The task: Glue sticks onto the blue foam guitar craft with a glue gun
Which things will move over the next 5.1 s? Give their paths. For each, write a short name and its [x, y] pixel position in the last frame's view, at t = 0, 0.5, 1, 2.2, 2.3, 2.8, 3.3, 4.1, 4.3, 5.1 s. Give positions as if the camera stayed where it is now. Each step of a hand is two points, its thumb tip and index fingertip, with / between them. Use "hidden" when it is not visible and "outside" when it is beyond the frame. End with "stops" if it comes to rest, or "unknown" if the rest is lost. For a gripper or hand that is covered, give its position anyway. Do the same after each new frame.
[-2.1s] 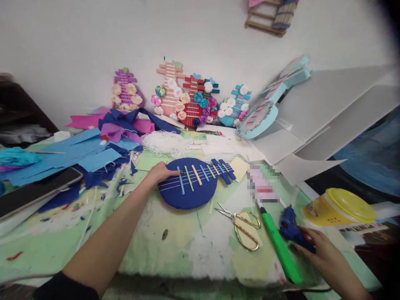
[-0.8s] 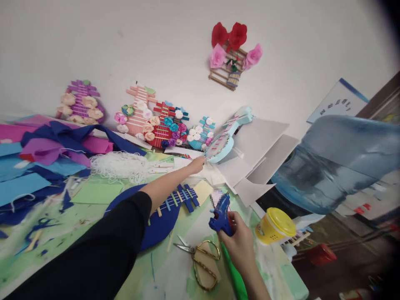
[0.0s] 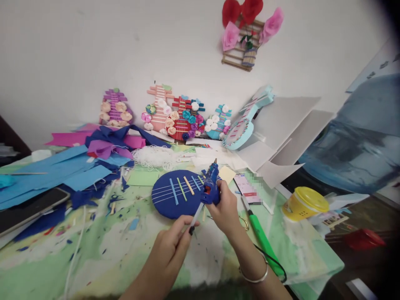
blue foam guitar craft: [181, 192] [181, 192] [181, 192] [186, 191] [186, 192] [188, 187] [201, 171] [202, 168] stops
blue hot glue gun: [211, 186] [207, 192] [206, 194] [216, 196] [215, 196] [211, 203] [212, 215] [209, 217] [209, 217] [206, 219]
translucent hot glue stick: [196, 216] [195, 221] [193, 223] [242, 245] [241, 245] [253, 235] [259, 239] [250, 245] [249, 246] [242, 250]
left hand: [193, 230]/[200, 225] [195, 224]/[200, 224] [193, 221]/[202, 225] [176, 185]/[160, 184] [176, 186]/[160, 184] [179, 185]/[166, 178] [174, 180]/[166, 167] [173, 180]/[164, 163] stops
right hand: [206, 196]/[212, 191] [208, 204]/[206, 196] [210, 208]/[205, 195] [207, 205]/[209, 201] [205, 206]/[208, 203] [204, 211]/[200, 209] [205, 229]/[202, 229] [202, 230]/[204, 234] [201, 229]/[204, 233] [200, 230]/[199, 231]

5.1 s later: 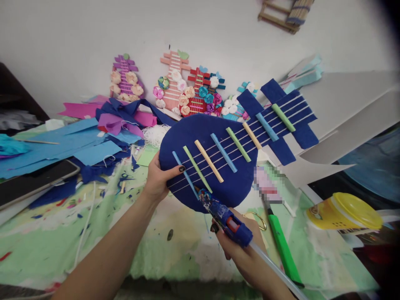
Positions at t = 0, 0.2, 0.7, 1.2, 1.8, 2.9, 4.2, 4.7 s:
blue foam guitar craft: [223, 153] [223, 153] [224, 154] [223, 155] [220, 152] [221, 157] [196, 159] [194, 155]
blue hot glue gun: [226, 219] [226, 220] [230, 223] [231, 221] [233, 223] [230, 218] [301, 219] [300, 218]
translucent hot glue stick: [277, 271] [277, 271] [283, 274] [289, 271] [292, 274] [284, 263] [300, 248] [299, 246]
left hand: [186, 167]/[176, 147] [186, 167]/[175, 146] [187, 167]/[175, 148] [187, 168]/[174, 148] [186, 166]/[174, 146] [189, 168]/[177, 151] [182, 162]/[169, 156] [177, 157]/[167, 154]
right hand: [218, 231]/[217, 232] [218, 230]/[218, 232] [222, 232]/[224, 239] [223, 232]/[229, 244] [225, 234]/[233, 246] [223, 227]/[228, 240] [313, 228]/[304, 216] [311, 226]/[301, 214]

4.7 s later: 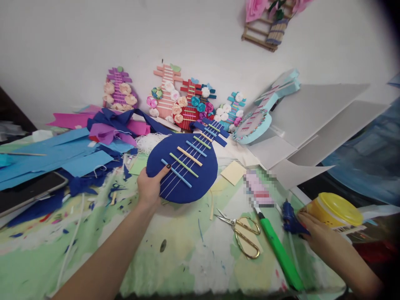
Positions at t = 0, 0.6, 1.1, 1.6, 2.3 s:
blue foam guitar craft: [187, 162] [186, 158] [197, 158] [198, 171] [196, 167]
left hand: [170, 164]/[160, 162] [168, 165]/[155, 161] [173, 168]/[169, 163] [183, 176]/[177, 165] [180, 175]/[173, 162]
right hand: [302, 227]/[292, 216] [192, 185]/[215, 172] [208, 183]/[223, 170] [214, 188]/[225, 174] [223, 182]/[228, 170]

